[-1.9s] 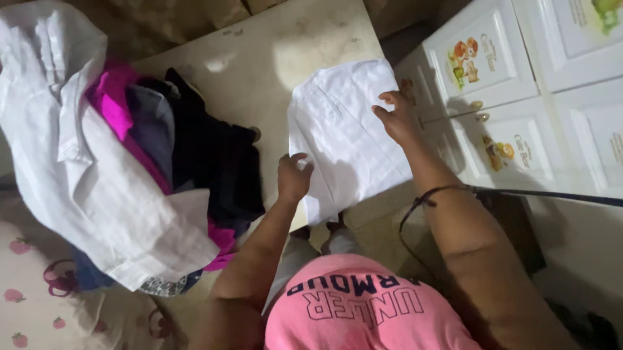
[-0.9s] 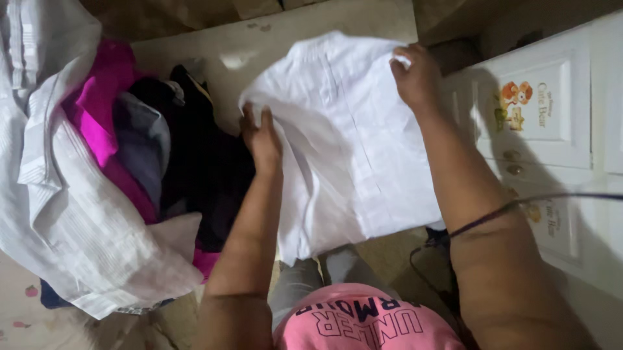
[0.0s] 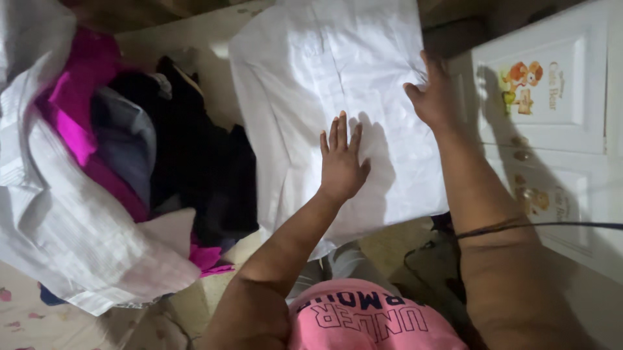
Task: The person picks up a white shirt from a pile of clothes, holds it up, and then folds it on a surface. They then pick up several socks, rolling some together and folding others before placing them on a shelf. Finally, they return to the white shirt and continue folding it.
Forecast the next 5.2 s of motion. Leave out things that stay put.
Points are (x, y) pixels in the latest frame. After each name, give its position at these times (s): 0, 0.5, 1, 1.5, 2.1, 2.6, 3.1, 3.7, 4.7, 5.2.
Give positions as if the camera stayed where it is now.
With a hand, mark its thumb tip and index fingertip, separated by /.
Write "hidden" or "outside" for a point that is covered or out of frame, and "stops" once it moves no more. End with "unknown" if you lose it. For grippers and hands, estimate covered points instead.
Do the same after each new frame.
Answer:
white long-sleeved button shirt: (346, 117) (354, 112) (347, 113) (343, 113) (353, 112) (364, 107) (370, 110) (378, 115) (381, 127) (387, 131)
left hand: (368, 163)/(356, 124) (386, 153)/(367, 118) (416, 120)/(398, 86) (412, 122)/(394, 87) (413, 120)/(395, 85) (416, 112)/(399, 78) (454, 91)/(429, 52) (470, 115)/(441, 105) (408, 101)/(407, 97) (396, 129)/(411, 126)
right hand: (406, 86)/(423, 53) (430, 63)/(445, 39) (416, 35)/(422, 16) (413, 22)/(421, 17) (427, 37)/(429, 24) (465, 37)/(464, 24) (446, 36)/(448, 26) (458, 31)/(457, 15) (489, 95)/(484, 81) (434, 104)/(426, 90)

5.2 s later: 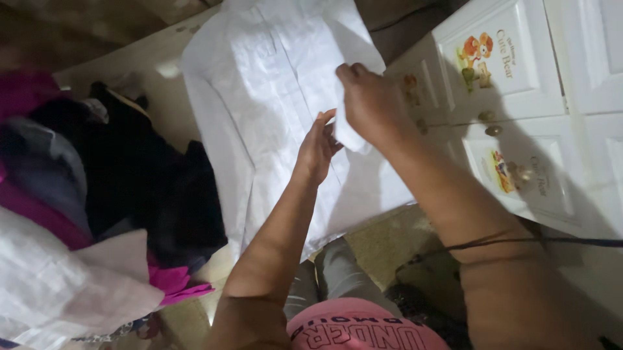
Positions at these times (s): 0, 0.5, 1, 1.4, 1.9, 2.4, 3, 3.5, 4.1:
white long-sleeved button shirt: (310, 117) (310, 129) (310, 129) (310, 132) (314, 135) (315, 143) (307, 149) (313, 147) (321, 134)
left hand: (320, 115)/(341, 111) (282, 146)/(311, 143) (304, 152)/(301, 141) (309, 153)/(303, 139) (315, 165)/(317, 155) (282, 175)/(288, 132) (300, 174)/(300, 129) (321, 163)/(322, 133) (332, 118)/(330, 110)
right hand: (350, 88)/(340, 73) (320, 142)/(319, 107) (344, 142)/(352, 118) (352, 142)/(358, 129) (335, 153)/(338, 127) (317, 178)/(298, 163) (327, 165)/(313, 147) (337, 158)/(322, 146) (363, 116)/(369, 85)

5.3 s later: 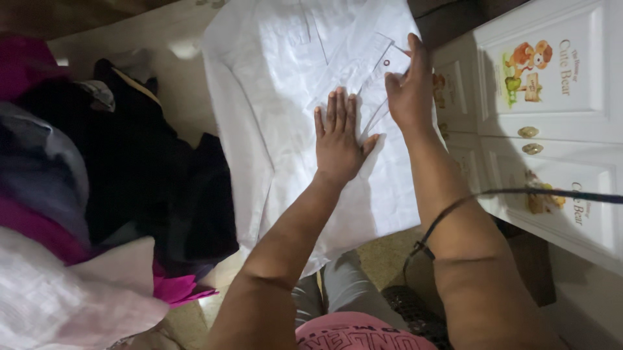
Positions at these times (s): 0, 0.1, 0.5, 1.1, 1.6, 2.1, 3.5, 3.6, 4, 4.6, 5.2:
white long-sleeved button shirt: (329, 117) (328, 116) (326, 116) (335, 120) (333, 123) (326, 135) (330, 124) (327, 123) (315, 127) (321, 125) (338, 109)
left hand: (379, 134)/(351, 94) (379, 136)/(350, 96) (377, 136)/(346, 95) (366, 142)/(328, 101) (322, 152)/(290, 115) (269, 167)/(219, 149) (275, 207)/(267, 201) (272, 206)/(264, 204) (280, 191)/(270, 194) (312, 180)/(313, 164) (242, 102)/(251, 95)
right hand: (390, 73)/(415, 33) (380, 74)/(406, 35) (348, 91)/(357, 53) (343, 104)/(355, 61) (335, 119)/(347, 77) (288, 179)/(286, 155) (291, 119)/(293, 122) (291, 119)/(291, 122) (306, 135)/(289, 134) (351, 141)/(338, 124) (369, 133)/(342, 126)

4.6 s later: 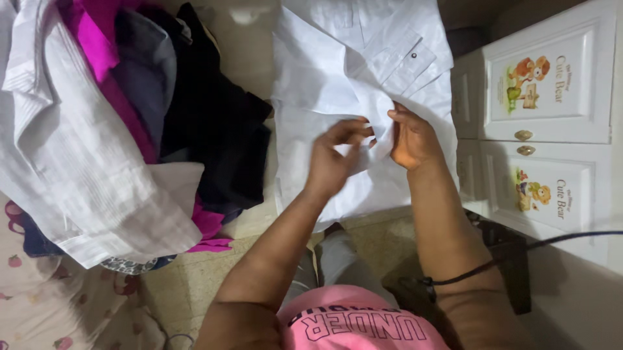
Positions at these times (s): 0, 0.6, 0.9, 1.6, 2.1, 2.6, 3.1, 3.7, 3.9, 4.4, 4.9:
white long-sleeved button shirt: (365, 102) (372, 104) (373, 104) (371, 103) (367, 101) (367, 101) (370, 113) (367, 120) stops
left hand: (358, 142)/(360, 128) (285, 94)/(291, 93) (272, 98)/(283, 89) (278, 112)/(284, 104) (278, 114)/(282, 109) (289, 121)/(294, 118) (379, 165)/(375, 160) (383, 169)/(369, 152) (379, 165)/(361, 152) (394, 165)/(385, 161) (371, 158)/(348, 144)
right hand: (395, 112)/(381, 101) (409, 108)/(381, 108) (405, 115)/(382, 111) (324, 70)/(326, 50) (294, 31)/(293, 15) (329, 53)/(325, 30) (379, 135)/(385, 115) (402, 144)/(400, 133) (401, 149)/(400, 137) (402, 155)/(400, 142) (397, 161)/(397, 144)

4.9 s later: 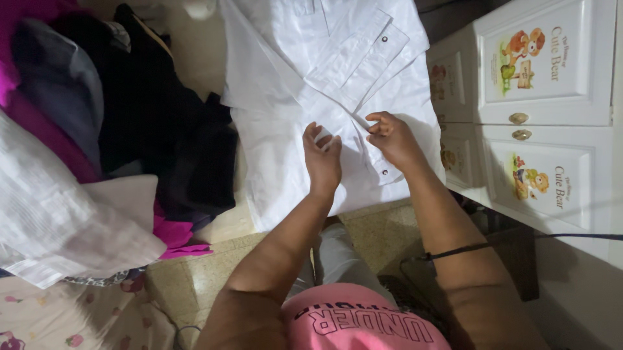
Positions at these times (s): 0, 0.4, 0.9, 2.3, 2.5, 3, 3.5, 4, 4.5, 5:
white long-sleeved button shirt: (334, 95) (331, 97) (320, 97) (324, 101) (325, 100) (329, 100) (332, 100) (331, 94) (338, 89) (327, 93)
left hand: (338, 137)/(315, 124) (344, 143)/(340, 151) (358, 149)/(352, 165) (385, 149)/(370, 103) (390, 153)/(373, 98) (386, 147)/(367, 90) (362, 135)/(341, 82) (332, 125)/(304, 79) (332, 129)/(310, 84) (286, 117)/(271, 96)
right hand: (367, 139)/(366, 121) (369, 139)/(359, 127) (364, 132)/(355, 128) (418, 131)/(422, 114) (425, 127)/(427, 111) (427, 130)/(430, 112) (420, 121)/(421, 104) (365, 75)/(366, 54) (410, 61)/(413, 41) (366, 70)/(367, 45)

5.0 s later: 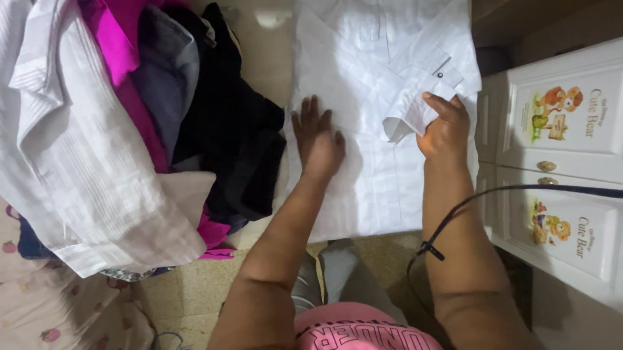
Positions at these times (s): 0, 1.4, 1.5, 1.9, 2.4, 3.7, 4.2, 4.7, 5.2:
white long-sleeved button shirt: (385, 115) (374, 116) (374, 115) (372, 115) (372, 114) (383, 123) (381, 123) (377, 128) (381, 123)
left hand: (338, 132)/(328, 111) (332, 130)/(305, 101) (331, 129)/(305, 101) (327, 129)/(299, 101) (327, 128)/(302, 100) (354, 116)/(335, 81) (352, 113)/(333, 79) (358, 121)/(338, 88) (406, 161)/(399, 121)
right hand: (430, 98)/(432, 75) (340, 74)/(337, 62) (341, 71)/(338, 60) (330, 57)/(325, 46) (353, 79)/(346, 66) (360, 122)/(362, 95) (355, 124)/(360, 93) (425, 116)/(440, 97) (431, 95)/(448, 74)

